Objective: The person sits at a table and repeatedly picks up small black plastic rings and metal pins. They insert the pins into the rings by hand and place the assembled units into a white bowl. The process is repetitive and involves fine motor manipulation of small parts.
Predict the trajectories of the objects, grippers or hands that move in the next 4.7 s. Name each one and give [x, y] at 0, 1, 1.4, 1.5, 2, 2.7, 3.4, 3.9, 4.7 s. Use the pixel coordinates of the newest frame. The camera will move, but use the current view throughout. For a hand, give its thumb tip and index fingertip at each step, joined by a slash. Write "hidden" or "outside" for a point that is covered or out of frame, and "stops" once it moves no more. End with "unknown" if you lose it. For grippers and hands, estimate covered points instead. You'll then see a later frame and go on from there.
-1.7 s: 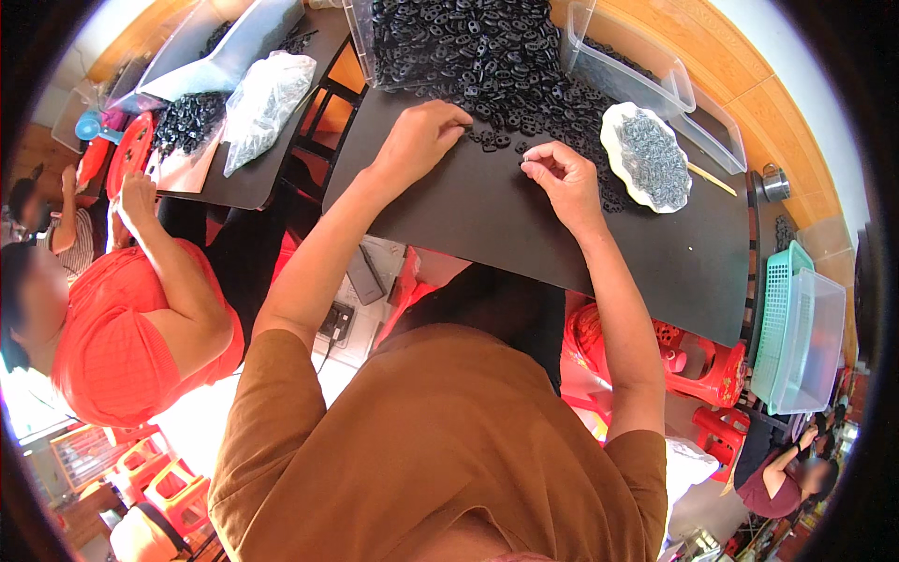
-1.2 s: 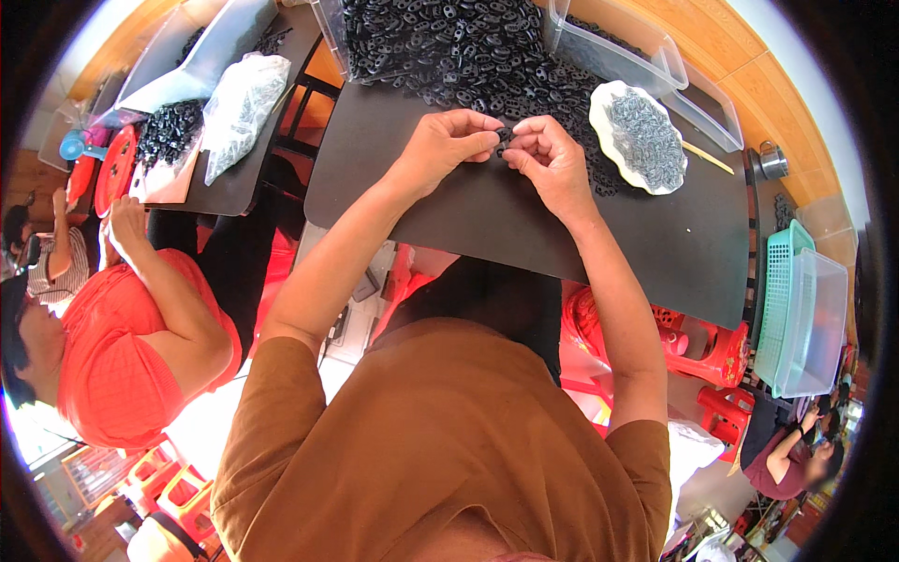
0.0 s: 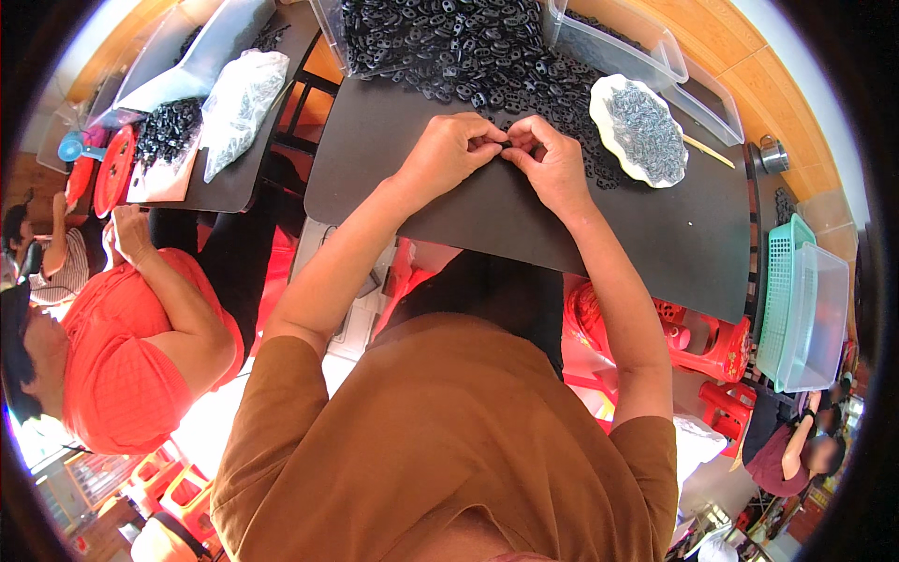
black oval plastic ring: [506, 142] [506, 150] [503, 155] [504, 157] [503, 161] hidden hidden hidden hidden
left hand: [495, 148]/[501, 137] [494, 151]/[497, 143] [493, 155]/[495, 148] [494, 157]/[496, 152] [495, 157]/[493, 154] [492, 151]/[494, 144] [498, 153]/[509, 125] [527, 129]/[534, 122] [510, 132]/[512, 126]
right hand: [507, 152]/[515, 136] [512, 156]/[513, 144] [509, 159]/[513, 153] [511, 161]/[515, 158] [510, 162]/[516, 161] [578, 128]/[572, 121] [602, 120]/[602, 112] [631, 129]/[633, 127] [640, 120]/[639, 116]

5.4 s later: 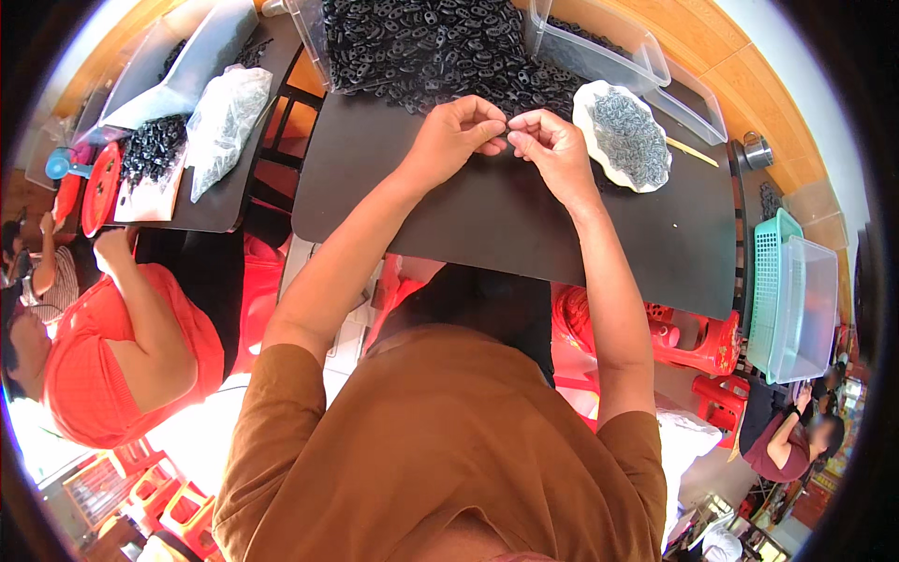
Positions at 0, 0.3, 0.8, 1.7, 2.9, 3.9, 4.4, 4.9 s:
small black plastic clip: [504, 131] [510, 130] [511, 131] [509, 145] [509, 132] [493, 153] [489, 152] [485, 156]
black oval plastic ring: hidden hidden hidden hidden hidden hidden [456, 127] [485, 141]
left hand: [501, 128]/[503, 126] [504, 130]/[503, 118] [503, 141]/[504, 123] [502, 147]/[502, 138] [504, 137]/[502, 129] [420, 115]/[422, 102] [448, 122]/[447, 116] [475, 143]/[479, 133]
right hand: [511, 135]/[511, 128] [517, 134]/[516, 127] [520, 137]/[518, 132] [516, 145]/[516, 142] [514, 139]/[515, 132] [502, 154]/[498, 143] [499, 151]/[500, 127] [494, 156]/[500, 131]

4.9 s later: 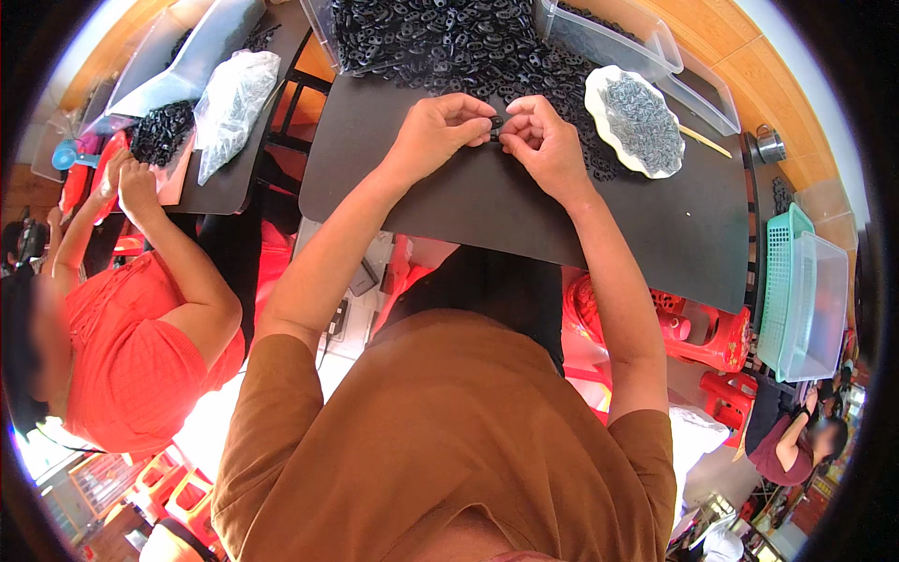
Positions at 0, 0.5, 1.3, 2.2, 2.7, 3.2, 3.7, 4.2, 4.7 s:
black oval plastic ring: [496, 122] [496, 122] [454, 127] [449, 134] [446, 129] [442, 123] [486, 126] [495, 126] [496, 129]
left hand: [485, 124]/[489, 115] [487, 130]/[494, 113] [449, 128]/[452, 117] [442, 129]/[452, 126] [435, 122]/[437, 112] [437, 126]/[441, 112] [475, 127]/[480, 117] [483, 129]/[485, 119] [483, 132]/[485, 121]

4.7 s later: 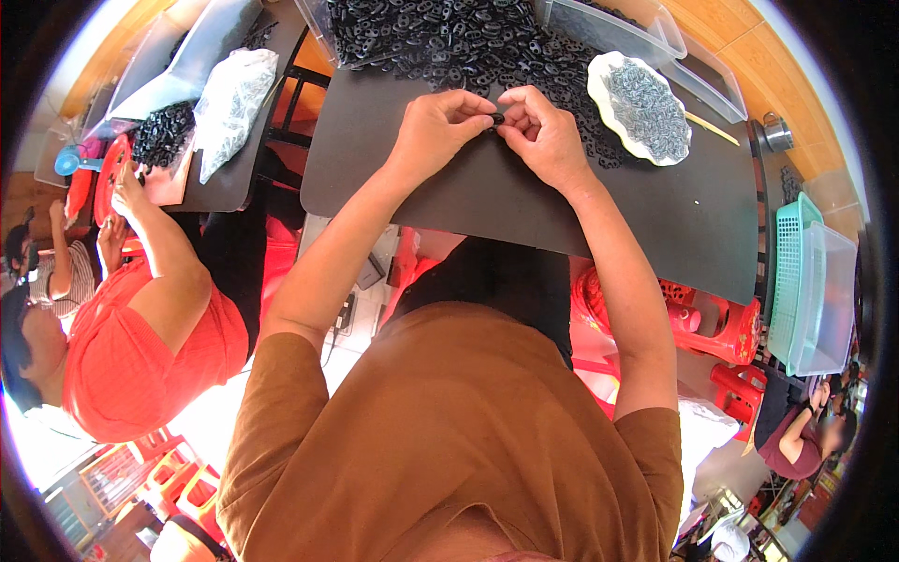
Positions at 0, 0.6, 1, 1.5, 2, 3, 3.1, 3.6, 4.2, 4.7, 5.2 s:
left hand: [484, 121]/[486, 110] [487, 127]/[488, 118] [484, 131]/[486, 122] [485, 131]/[485, 123] [485, 132]/[486, 123] [484, 132]/[484, 123] [482, 131]/[484, 123] [481, 133]/[485, 125] [464, 104]/[466, 98] [444, 119]/[443, 103] [448, 116]/[450, 105]
right hand: [503, 129]/[502, 101] [500, 133]/[504, 120] [501, 135]/[503, 124] [502, 136]/[501, 115] [501, 135]/[500, 113] [502, 135]/[503, 120] [502, 137]/[503, 123] [503, 136]/[504, 130] [511, 134]/[510, 124] [620, 50]/[614, 44] [636, 14]/outside

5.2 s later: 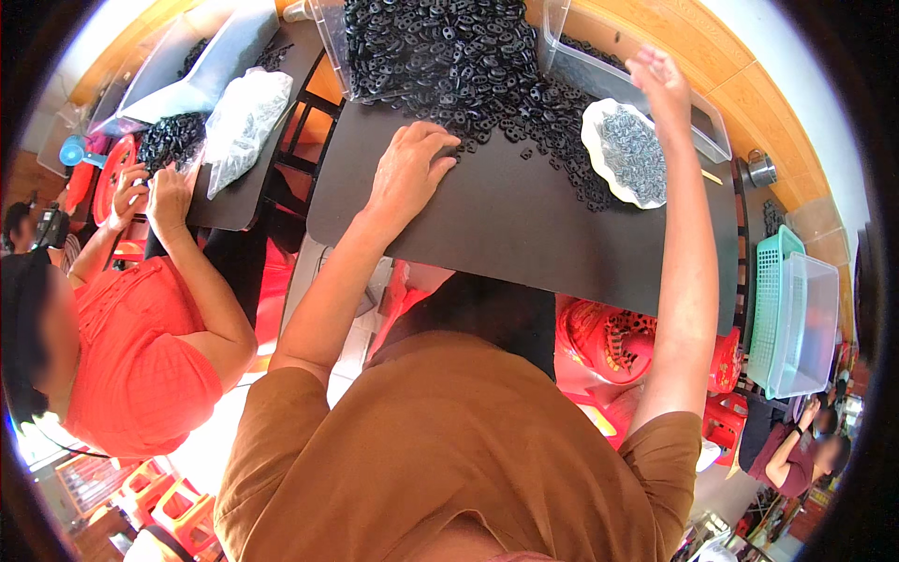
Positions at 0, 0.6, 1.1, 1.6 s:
left hand: [451, 157]/[454, 146] [500, 166]/[500, 160] [509, 166]/[512, 160] [510, 166]/[514, 161]
right hand: [633, 63]/[636, 48] [620, 158]/[621, 155] [627, 149]/[629, 148] [655, 197]/[658, 198]

